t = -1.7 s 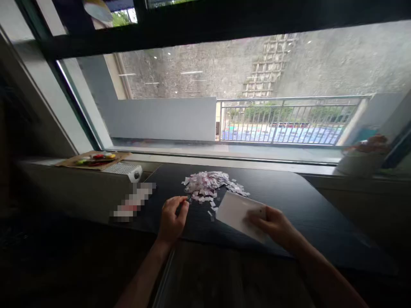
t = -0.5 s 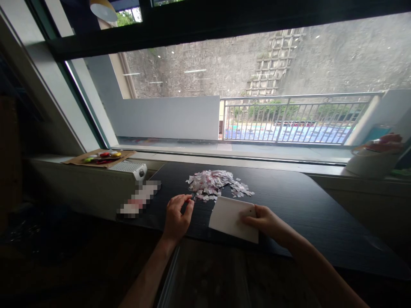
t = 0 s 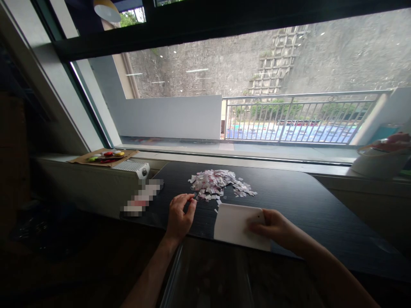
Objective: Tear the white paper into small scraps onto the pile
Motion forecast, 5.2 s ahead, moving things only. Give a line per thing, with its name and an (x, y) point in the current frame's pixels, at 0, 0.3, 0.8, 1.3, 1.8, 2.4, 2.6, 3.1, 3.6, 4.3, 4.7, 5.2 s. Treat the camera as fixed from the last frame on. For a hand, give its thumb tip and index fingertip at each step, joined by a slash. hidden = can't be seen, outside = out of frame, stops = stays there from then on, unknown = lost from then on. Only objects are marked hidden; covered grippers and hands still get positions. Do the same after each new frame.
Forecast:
white rectangular card: (242, 226) (277, 213) (287, 222) (290, 222) (296, 232) (295, 237) (285, 214) (267, 217) (274, 224) (294, 232) (296, 238) (262, 208)
right hand: (250, 226)/(247, 223) (285, 215)/(281, 214) (296, 225)/(293, 224) (297, 223)/(291, 219) (306, 234)/(298, 229) (308, 239)/(297, 234) (294, 217)/(289, 214) (274, 223)/(274, 222) (283, 230)/(278, 229) (305, 235)/(298, 234) (309, 240)/(302, 239) (265, 211)/(261, 210)

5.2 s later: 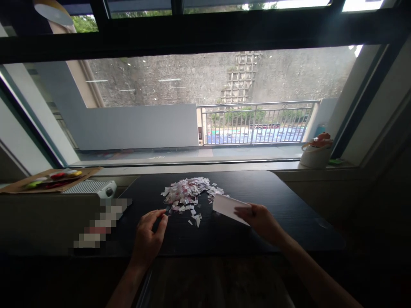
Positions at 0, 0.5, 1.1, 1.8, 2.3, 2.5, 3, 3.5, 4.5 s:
white rectangular card: (232, 210) (233, 232) (227, 238) (227, 224) (237, 224) (232, 215) (227, 217) (242, 224) (264, 229)
left hand: (166, 216)/(167, 212) (166, 216)/(168, 212) (166, 216)/(168, 211) (166, 216)/(167, 212) (166, 216)/(167, 212) (166, 217)/(167, 212) (195, 240)/(204, 234) (208, 242)/(214, 227) (182, 228)/(187, 223)
right hand: (235, 212)/(233, 212) (236, 236)/(235, 233) (232, 237)/(230, 234) (228, 222)/(228, 221) (238, 222)/(237, 222) (237, 215)/(235, 216) (232, 220)/(230, 220) (246, 226)/(243, 226) (267, 229)/(265, 229)

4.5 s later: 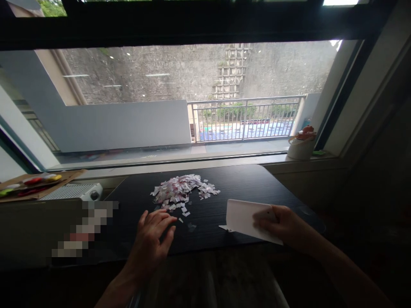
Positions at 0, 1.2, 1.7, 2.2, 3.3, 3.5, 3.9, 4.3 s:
white rectangular card: (252, 221) (253, 230) (214, 221) (209, 223) (206, 212) (202, 208) (204, 206) (199, 210)
left hand: (172, 227)/(177, 222) (140, 261)/(146, 239) (141, 261)/(149, 239) stops
right hand: (255, 221)/(254, 221) (259, 232)/(254, 228) (215, 224)/(215, 223) (212, 223)/(210, 222) (207, 213)/(208, 212) (202, 210)/(203, 209) (206, 208)/(206, 207) (202, 212)/(202, 213)

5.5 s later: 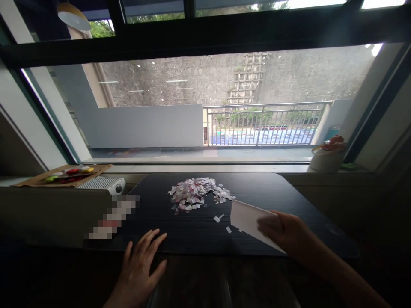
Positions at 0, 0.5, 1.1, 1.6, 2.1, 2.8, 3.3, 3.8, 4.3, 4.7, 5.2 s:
white rectangular card: (256, 224) (263, 223) (265, 211) (267, 211) (266, 211) (266, 211) (241, 210) (238, 223) (256, 242) (269, 235) (276, 229)
left hand: (157, 256)/(166, 236) (161, 246)/(165, 234) (232, 226)/(234, 229) (223, 208)/(219, 212) (222, 213)/(217, 207) (222, 213)/(220, 207) (196, 211)/(199, 201) (169, 214)/(168, 208) stops
right hand: (259, 225)/(259, 229) (269, 226)/(268, 229) (270, 213)/(267, 212) (272, 212)/(268, 213) (273, 213)/(269, 214) (272, 213)/(267, 212) (249, 213)/(244, 214) (245, 220)/(239, 221) (260, 236)/(255, 237) (278, 235)/(271, 235) (283, 233)/(282, 226)

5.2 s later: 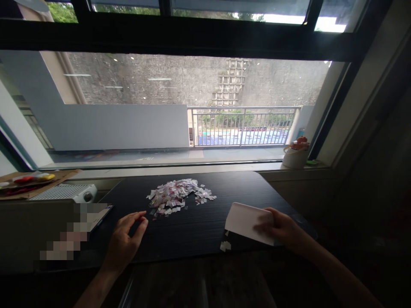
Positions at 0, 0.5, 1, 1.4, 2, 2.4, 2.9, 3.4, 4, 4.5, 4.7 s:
white rectangular card: (250, 223) (250, 232) (250, 233) (250, 233) (216, 198) (191, 198) (210, 202) (205, 211) (200, 214) (208, 217) (195, 226)
right hand: (256, 226)/(256, 220) (259, 234)/(259, 228) (259, 235)/(260, 228) (259, 235)/(259, 227) (222, 200)/(221, 199) (200, 197)/(196, 196) (215, 205)/(214, 204) (212, 209)/(214, 208) (208, 213)/(208, 211) (214, 213)/(212, 210) (203, 222)/(204, 218)

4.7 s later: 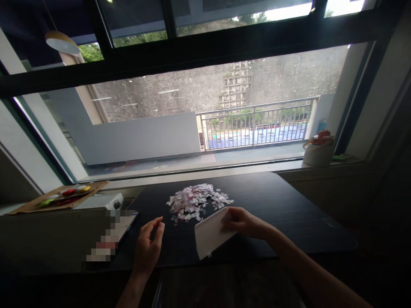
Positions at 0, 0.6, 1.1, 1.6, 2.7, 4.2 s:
white rectangular card: (215, 232) (223, 232) (226, 228) (226, 234) (245, 224) (216, 211)
left hand: (163, 224)/(163, 219) (181, 263)/(187, 252) (180, 271)/(187, 256) (179, 267)/(189, 251) (179, 269)/(188, 252) (179, 230)/(181, 229)
right hand: (223, 227)/(223, 224) (230, 225)/(229, 222) (235, 222)/(237, 222) (237, 224)/(237, 224) (255, 219)/(260, 218) (219, 209)/(221, 207)

